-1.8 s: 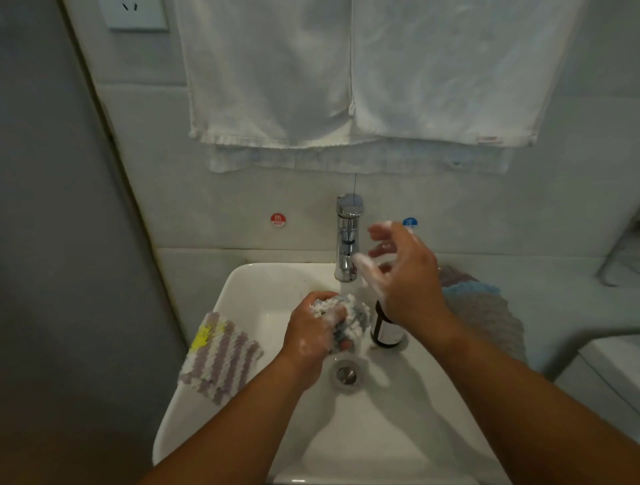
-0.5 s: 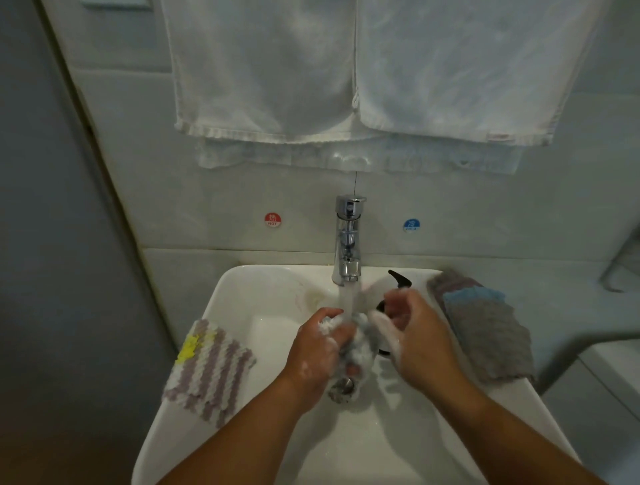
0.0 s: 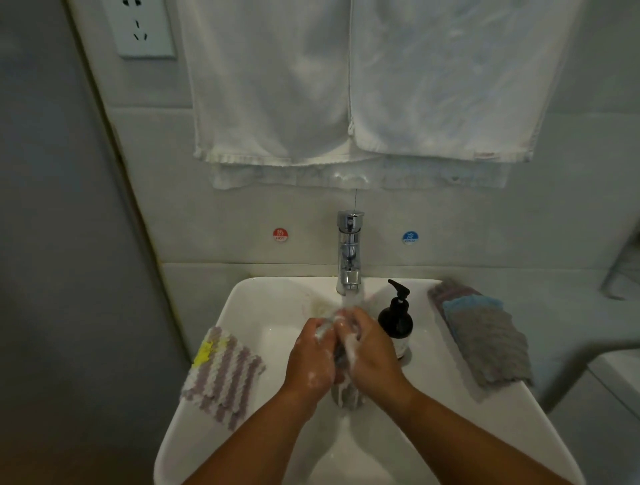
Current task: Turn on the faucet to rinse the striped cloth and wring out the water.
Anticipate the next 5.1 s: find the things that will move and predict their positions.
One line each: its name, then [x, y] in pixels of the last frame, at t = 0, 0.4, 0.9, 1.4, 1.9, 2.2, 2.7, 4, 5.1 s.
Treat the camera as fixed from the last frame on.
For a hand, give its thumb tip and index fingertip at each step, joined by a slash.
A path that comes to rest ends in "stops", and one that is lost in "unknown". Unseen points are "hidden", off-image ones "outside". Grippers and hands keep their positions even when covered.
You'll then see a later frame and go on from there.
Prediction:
gray-green and white striped cloth: [339, 345] [343, 351] [355, 365] [364, 351] [357, 359] [358, 360] [354, 362] [357, 362] [344, 342]
left hand: [331, 317]/[337, 319] [340, 320]/[344, 324] [354, 331]/[354, 335] [346, 327]/[347, 335] [344, 325]/[345, 334] [347, 324]/[360, 331] [346, 323]/[356, 330] [349, 325]/[348, 326] [323, 319]/[333, 319]
right hand: [335, 321]/[331, 317] [349, 312]/[345, 331] [365, 313]/[356, 332] [375, 297]/[366, 312] [365, 312]/[358, 320] [353, 318]/[354, 323] [365, 316]/[356, 322] [375, 313]/[362, 321] [347, 338]/[345, 315]

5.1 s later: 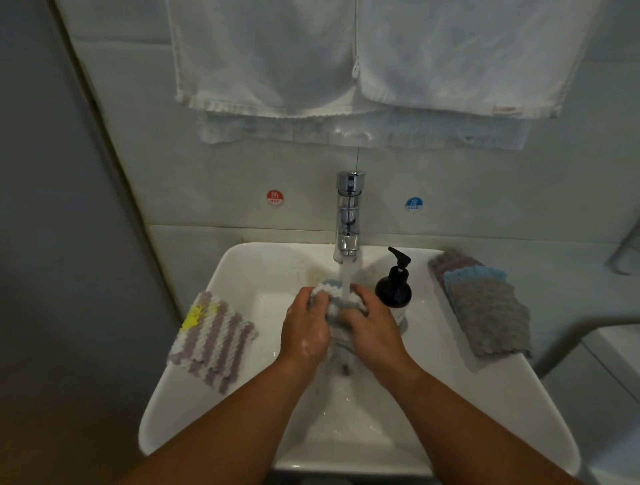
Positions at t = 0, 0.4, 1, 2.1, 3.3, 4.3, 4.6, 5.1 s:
gray-green and white striped cloth: [339, 310] [347, 321] [342, 327] [346, 318] [346, 316] [340, 315] [340, 329] [340, 321]
left hand: [318, 285]/[328, 286] [334, 289]/[345, 293] [328, 287]/[347, 306] [345, 302]/[345, 289] [341, 306]/[342, 290] [330, 293]/[336, 287] [325, 300]/[339, 312] [326, 301]/[339, 297]
right hand: [342, 306]/[341, 282] [347, 287]/[351, 289] [345, 294]/[341, 307] [363, 284]/[358, 291] [351, 290]/[348, 288] [340, 293]/[336, 289] [331, 307]/[329, 313] [346, 298]/[333, 297]

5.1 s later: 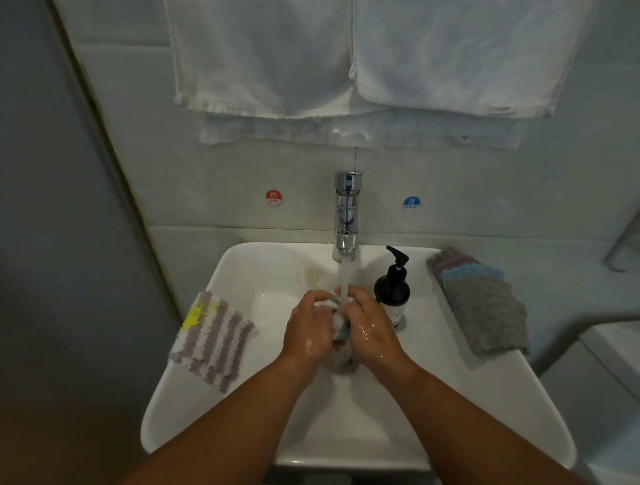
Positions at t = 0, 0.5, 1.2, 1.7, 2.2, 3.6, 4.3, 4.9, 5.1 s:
gray-green and white striped cloth: [339, 320] [340, 325] [342, 319] [343, 314] [351, 309] [360, 226] [341, 263] [340, 308] [340, 320]
left hand: [326, 300]/[339, 296] [322, 305]/[330, 288] [332, 308]/[339, 322] [336, 293]/[338, 288] [356, 301]/[356, 287] [357, 229]/[354, 204] [335, 246]/[335, 235] [329, 301]/[332, 312] [331, 294]/[337, 296]
right hand: [345, 297]/[332, 296] [343, 293]/[340, 295] [334, 300]/[331, 315] [344, 292]/[343, 289] [368, 287]/[361, 284] [363, 217]/[362, 194] [351, 247]/[341, 237] [341, 291]/[326, 318] [350, 283]/[334, 303]

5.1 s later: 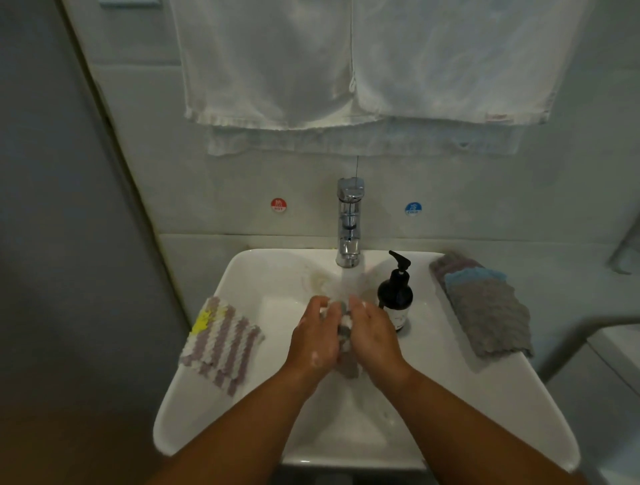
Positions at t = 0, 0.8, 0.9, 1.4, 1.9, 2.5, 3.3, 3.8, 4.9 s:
gray-green and white striped cloth: [344, 323] [342, 327] [342, 327] [341, 330] [343, 347] [345, 369] [345, 295] [338, 323] [341, 324]
left hand: [335, 298]/[341, 300] [332, 304]/[338, 315] [332, 304]/[338, 319] [328, 296]/[342, 313] [324, 298]/[343, 319] [325, 303]/[339, 333] [332, 288]/[336, 289] [335, 309]/[332, 300] [298, 311]/[297, 306]
right hand: [353, 287]/[338, 307] [342, 298]/[331, 319] [343, 299]/[333, 322] [348, 292]/[337, 301] [336, 301]/[333, 318] [341, 302]/[336, 323] [333, 287]/[342, 288] [348, 321]/[352, 302] [376, 306]/[373, 298]

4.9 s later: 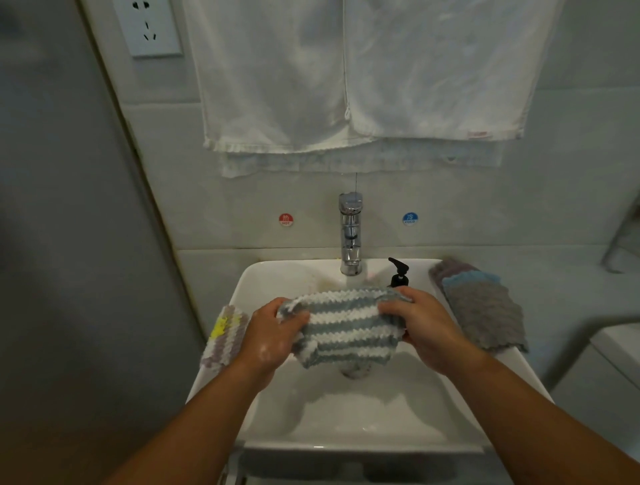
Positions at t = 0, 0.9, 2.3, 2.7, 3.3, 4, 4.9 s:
gray-green and white striped cloth: [346, 326] [343, 322] [348, 320] [345, 321] [344, 314] [349, 342] [358, 346]
left hand: [307, 315]/[306, 310] [286, 290]/[289, 301] [303, 295]/[293, 308] [292, 297]/[294, 301] [276, 294]/[285, 301] [338, 309]/[342, 306] [332, 334]/[327, 321]
right hand: [378, 308]/[375, 301] [404, 277]/[405, 309] [407, 268]/[407, 297] [396, 279]/[389, 292] [404, 288]/[403, 285] [347, 309]/[346, 304] [370, 311]/[369, 311]

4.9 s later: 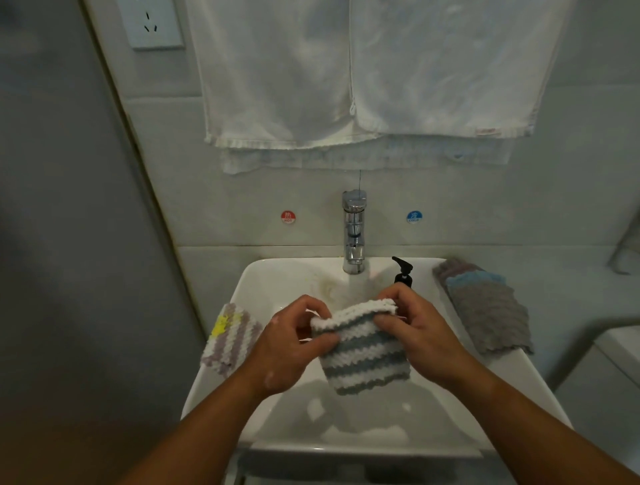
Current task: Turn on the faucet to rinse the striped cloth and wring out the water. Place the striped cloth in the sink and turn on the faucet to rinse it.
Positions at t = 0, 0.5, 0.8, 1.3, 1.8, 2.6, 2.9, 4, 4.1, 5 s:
gray-green and white striped cloth: [361, 346] [380, 361] [453, 370] [514, 331] [504, 333] [504, 333] [504, 333] [504, 333] [504, 333] hidden
purple and white striped cloth with yellow stain: [231, 341] [231, 341] [231, 341] [231, 341] [231, 341] [231, 341] [236, 348] [354, 393] stops
left hand: [334, 334]/[329, 321] [343, 321]/[351, 326] [426, 361]/[430, 329] [495, 328]/[492, 293] [476, 345]/[471, 311] [208, 312]/[223, 300] [221, 324]/[226, 312] [322, 357]/[316, 360] [314, 365]/[314, 362] [320, 395]/[326, 365]
right hand: [374, 311]/[373, 311] [407, 345]/[397, 314] [477, 366]/[466, 327] [540, 335]/[525, 299] [548, 345]/[537, 311] [269, 339]/[267, 323] [249, 327]/[251, 314] [384, 358]/[383, 362] [381, 362]/[382, 361] [350, 213]/[355, 198]

